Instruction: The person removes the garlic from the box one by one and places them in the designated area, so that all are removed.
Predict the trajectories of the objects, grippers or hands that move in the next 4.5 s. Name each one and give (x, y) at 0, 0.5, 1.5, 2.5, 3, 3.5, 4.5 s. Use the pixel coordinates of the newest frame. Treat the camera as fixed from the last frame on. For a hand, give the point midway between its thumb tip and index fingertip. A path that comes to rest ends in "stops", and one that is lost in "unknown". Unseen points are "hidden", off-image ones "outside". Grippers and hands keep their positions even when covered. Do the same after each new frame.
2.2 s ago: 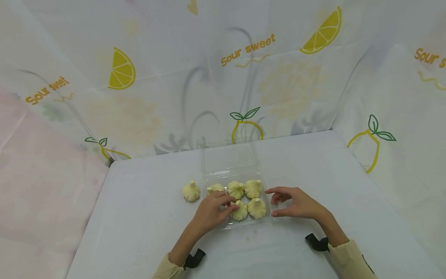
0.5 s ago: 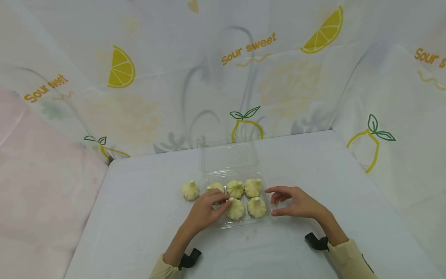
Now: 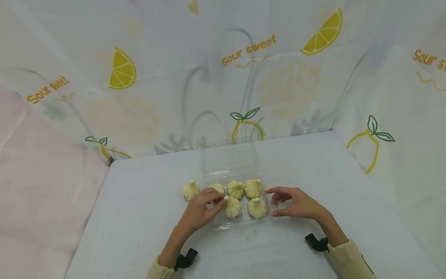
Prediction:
white garlic bulb: (232, 207) (224, 202) (206, 195) (183, 191) (178, 191) (174, 192) (173, 193)
left hand: (221, 202) (212, 199) (193, 192) (169, 187) (164, 188) (160, 188) (160, 189)

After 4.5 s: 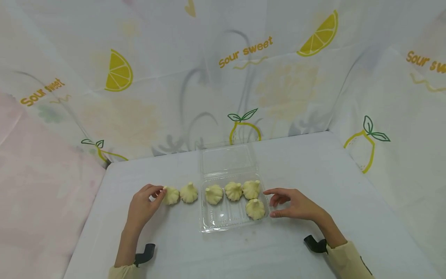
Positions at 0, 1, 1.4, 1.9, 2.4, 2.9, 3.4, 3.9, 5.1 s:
left hand: (158, 191) (158, 189) (161, 189) (169, 190) (180, 192) (189, 192) (200, 195) (209, 196) (230, 201)

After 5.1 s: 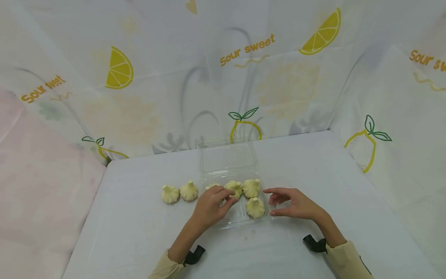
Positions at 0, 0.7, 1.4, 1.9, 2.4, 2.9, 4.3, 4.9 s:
left hand: (230, 200) (238, 200) (241, 200) (245, 203) (249, 202) (251, 203) (247, 204) (241, 202)

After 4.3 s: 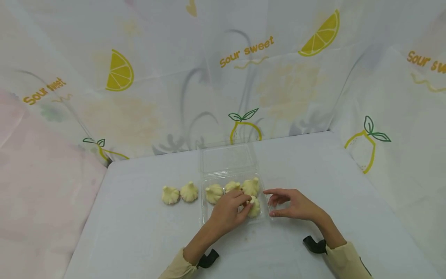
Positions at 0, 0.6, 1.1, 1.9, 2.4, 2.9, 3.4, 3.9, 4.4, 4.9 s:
white garlic bulb: (252, 206) (248, 204) (240, 199) (223, 190) (212, 186) (200, 181) (188, 179) (178, 179) (167, 181) (159, 182)
left hand: (247, 205) (241, 203) (231, 198) (214, 189) (202, 185) (188, 180) (176, 179) (164, 178) (153, 179) (144, 179)

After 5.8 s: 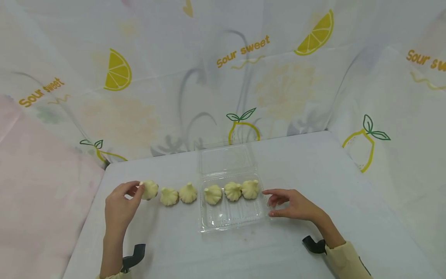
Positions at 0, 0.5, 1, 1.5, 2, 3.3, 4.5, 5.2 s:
white garlic bulb: (148, 190) (149, 195) (151, 198) (151, 198) (151, 199) stops
left hand: (134, 186) (137, 189) (138, 192) (139, 194) (139, 195) (147, 189) (168, 188) (180, 190)

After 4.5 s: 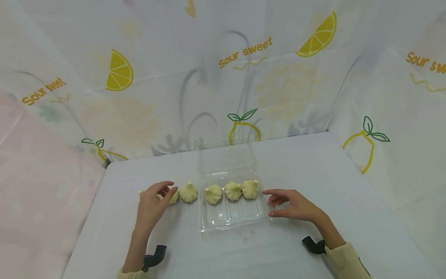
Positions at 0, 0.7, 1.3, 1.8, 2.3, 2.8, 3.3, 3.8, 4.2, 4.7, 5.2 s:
left hand: (169, 187) (181, 189) (189, 189) (195, 191) (199, 191) (200, 192) (202, 193) (203, 191) (204, 190) (203, 188) (199, 189)

